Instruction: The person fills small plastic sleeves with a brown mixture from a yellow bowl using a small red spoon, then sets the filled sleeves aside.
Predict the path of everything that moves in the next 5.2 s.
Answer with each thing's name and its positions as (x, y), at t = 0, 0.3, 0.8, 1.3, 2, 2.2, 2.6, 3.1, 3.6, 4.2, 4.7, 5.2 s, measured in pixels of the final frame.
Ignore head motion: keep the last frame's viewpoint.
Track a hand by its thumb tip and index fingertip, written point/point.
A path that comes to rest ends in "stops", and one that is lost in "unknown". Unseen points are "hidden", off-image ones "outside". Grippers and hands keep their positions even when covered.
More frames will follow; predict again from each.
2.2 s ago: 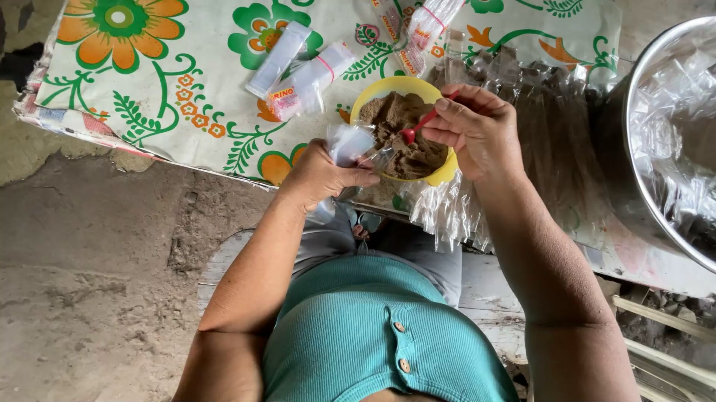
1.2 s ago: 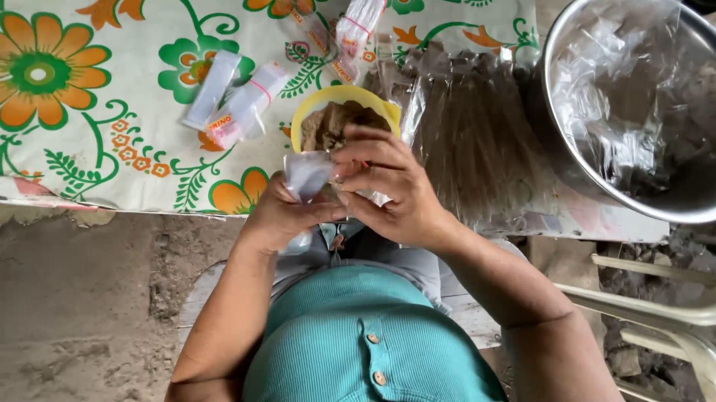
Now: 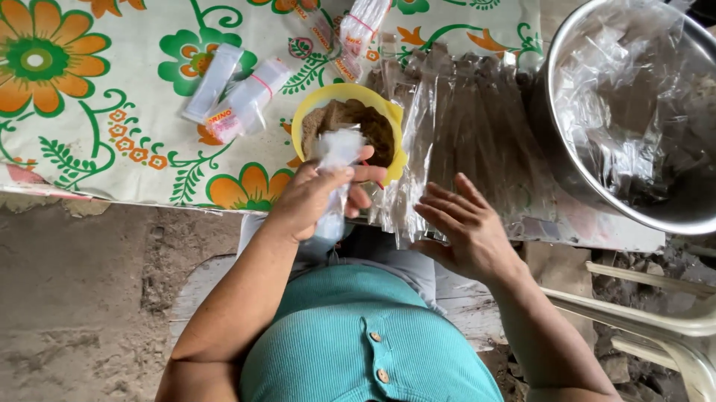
small red spoon: (365, 166) (365, 166) (365, 166) (365, 166) (342, 170) (341, 169) (340, 167) (336, 158) (329, 140) (346, 134) (357, 130) (372, 120)
bunch of empty plastic sleeves: (335, 182) (343, 180) (276, 159) (311, 170) (272, 172) (279, 167) (265, 171) (261, 174) (265, 177) (271, 175) (288, 164) (311, 140)
clear plastic sleeve: hidden hidden (354, 162) (347, 159) (310, 162) (315, 157) (297, 157) (296, 161) (297, 165) (309, 172) (328, 163) (346, 140)
left hand: (352, 173)/(372, 155) (377, 187)/(381, 174) (302, 137)/(308, 169) (358, 176)/(351, 172) (311, 174)/(300, 173) (315, 172)/(306, 170) (306, 172)/(296, 167) (301, 177)/(292, 172) (302, 177)/(288, 178) (313, 185)/(301, 170) (331, 181)/(319, 158) (349, 156)/(339, 139)
right hand: (405, 245)/(415, 212) (406, 193)/(430, 136) (370, 153)/(376, 155) (366, 161)/(360, 139) (377, 207)/(356, 169) (374, 193)/(357, 168) (370, 189)/(357, 173) (364, 155)/(365, 163) (326, 130)/(328, 111) (352, 116)/(356, 101) (363, 115)/(370, 95) (385, 102)/(391, 84)

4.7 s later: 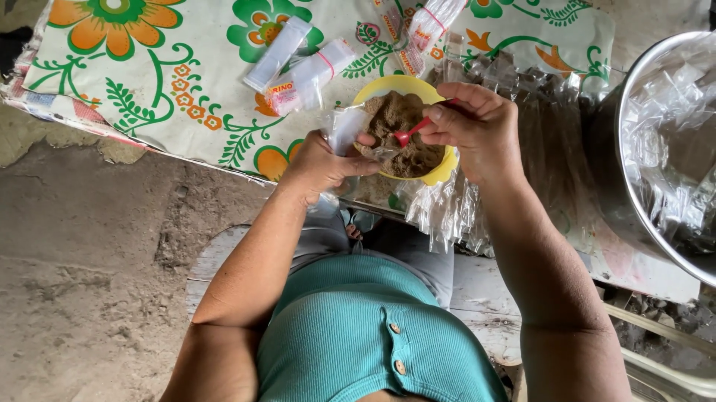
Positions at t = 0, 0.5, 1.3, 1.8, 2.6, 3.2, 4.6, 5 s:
small red spoon: (418, 126) (435, 119) (427, 142) (436, 145) (452, 127) (448, 125) (445, 145) (445, 145)
bunch of empty plastic sleeves: (340, 147) (369, 129) (380, 129) (372, 130) (377, 128) (378, 128) (391, 137) (393, 143)
clear plastic sleeve: (380, 154) (403, 134) (408, 134) (400, 143) (413, 144) (413, 134) (431, 143) (446, 151)
left hand: (381, 172)/(370, 148) (404, 151)/(395, 132) (411, 137)/(397, 137) (398, 153)/(388, 134) (409, 155)/(393, 140) (409, 143)/(396, 134) (423, 164)/(422, 147) (423, 171)/(420, 162)
right hand: (431, 112)/(439, 93) (455, 103)/(462, 86) (434, 146)/(428, 137) (446, 129)/(455, 113) (473, 108)/(478, 96) (467, 109)/(472, 98) (468, 133)/(463, 144) (466, 147)/(472, 153)

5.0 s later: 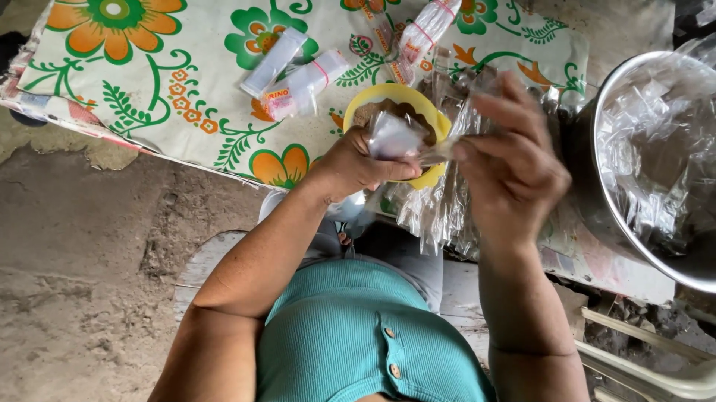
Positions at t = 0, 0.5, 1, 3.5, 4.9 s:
bunch of empty plastic sleeves: (386, 146) (408, 145) (409, 197) (357, 159) (358, 153)
clear plastic sleeve: (436, 153) (439, 121) (525, 120) (478, 120) (478, 120)
left hand: (414, 173)/(412, 165) (440, 156)/(436, 154) (435, 223)/(436, 208) (383, 165)/(394, 163) (395, 166)/(390, 164)
right hand: (455, 146)/(460, 151) (430, 139)/(443, 144) (609, 41)/(628, 56) (549, 350)/(535, 368) (415, 132)/(414, 137)

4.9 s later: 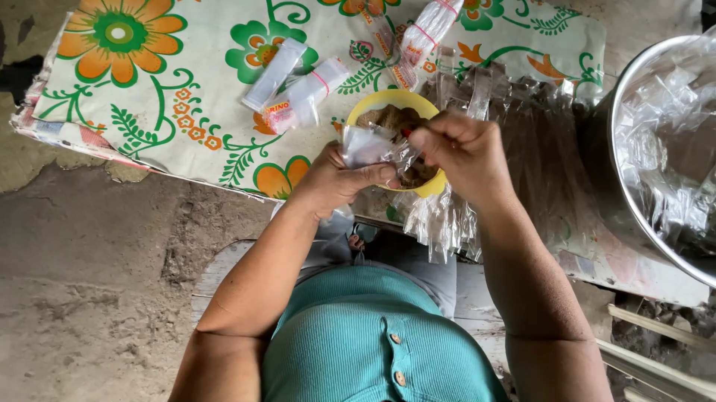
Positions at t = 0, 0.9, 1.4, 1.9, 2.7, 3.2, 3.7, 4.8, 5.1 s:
small red spoon: hidden (410, 140) (401, 146) (392, 152) (407, 138) (414, 164) stops
bunch of empty plastic sleeves: (358, 160) (328, 158) (321, 166) (321, 169) (344, 156) (345, 155) (374, 156) (369, 181) (382, 179)
clear plastic sleeve: (401, 152) (371, 152) (358, 162) (362, 166) (382, 156) (379, 152) (419, 166) (509, 142) (497, 169)
left hand: (396, 172)/(392, 170) (369, 169)/(355, 163) (357, 178)/(345, 170) (359, 184)/(347, 171) (384, 175)/(372, 158) (387, 163)/(374, 158) (419, 189)/(410, 172) (393, 171)/(409, 169) (403, 169)/(422, 153)
right hand: (416, 136)/(416, 141) (434, 151)/(428, 148) (392, 137)/(387, 136) (399, 139)/(404, 129) (419, 128)/(424, 119) (437, 130)/(439, 120) (432, 164)/(441, 167) (499, 178)/(495, 182) (476, 261)/(489, 222)

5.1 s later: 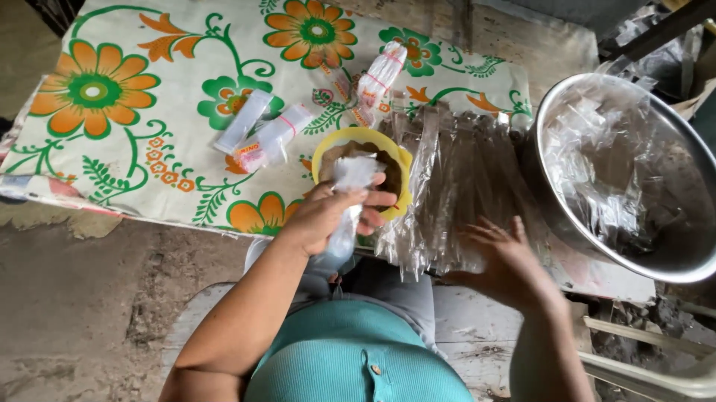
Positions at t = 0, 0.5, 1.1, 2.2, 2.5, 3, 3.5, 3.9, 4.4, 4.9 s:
small red spoon: (367, 183) (367, 183) (367, 183) (362, 175) (354, 184) (376, 169) (359, 172) hidden hidden hidden
bunch of empty plastic sleeves: (348, 205) (335, 182) (341, 177) (293, 191) (291, 192) (308, 184) (322, 174) (334, 174) (351, 155) (357, 171)
clear plastic sleeve: hidden (379, 179) (370, 176) (325, 189) (326, 192) (342, 190) (354, 177) (359, 178) (388, 146) (384, 157)
left hand: (366, 194)/(383, 180) (353, 172)/(364, 176) (376, 187)/(370, 181) (330, 205)/(315, 196) (329, 206)/(314, 195) (343, 204)/(331, 188) (353, 195)/(342, 181) (360, 192)/(355, 184) (382, 178)/(381, 158) (387, 185)/(376, 191)
right hand: (443, 275)/(451, 238) (392, 168)/(394, 162) (404, 161)/(400, 150) (383, 170)/(371, 177) (367, 179)/(356, 184) (387, 163)/(375, 162) (379, 163)/(366, 168) (359, 179)/(359, 171) (390, 149)/(392, 146) (383, 148)/(391, 148)

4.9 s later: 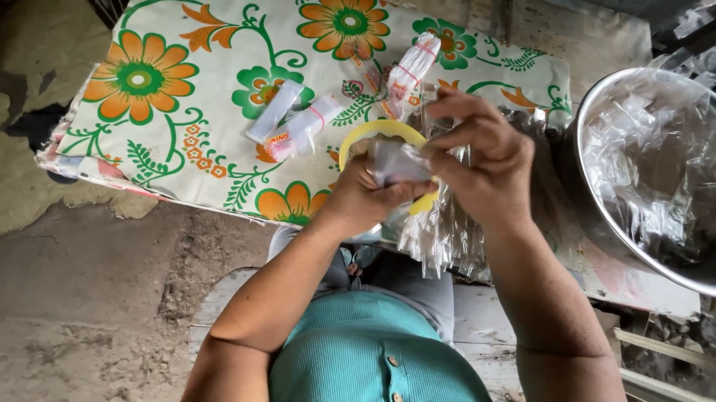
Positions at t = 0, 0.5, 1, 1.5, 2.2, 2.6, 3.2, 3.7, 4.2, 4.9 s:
small red spoon: hidden (398, 185) hidden hidden hidden hidden hidden hidden (384, 187) (380, 178)
bunch of empty plastic sleeves: (393, 171) (394, 216) (379, 192) (386, 191) (376, 185) (372, 180) (365, 178) (356, 182) (317, 181) (317, 185)
clear plastic sleeve: (421, 157) (505, 122) (476, 175) hidden hidden hidden hidden hidden hidden hidden
clear plastic sleeve: hidden hidden hidden (417, 187) (413, 185) (408, 180) (399, 185) (393, 186) (353, 176) (347, 184)
left hand: (423, 186)/(410, 191) (419, 234)/(423, 228) (393, 190)/(416, 185) (415, 206)/(421, 195) (412, 198)/(412, 199) (413, 194)/(402, 193) (406, 196)/(392, 189) (396, 196)/(385, 190) (355, 190)/(345, 186) (351, 200)/(339, 190)
right hand: (423, 150)/(433, 150) (603, 28)/(634, 57) (450, 244)/(454, 233) (419, 207)/(429, 180) (432, 177)/(431, 174) (421, 181)/(423, 173) (414, 178)/(420, 179) (421, 169)/(425, 167) (400, 184)/(392, 187) (396, 175)/(384, 179)

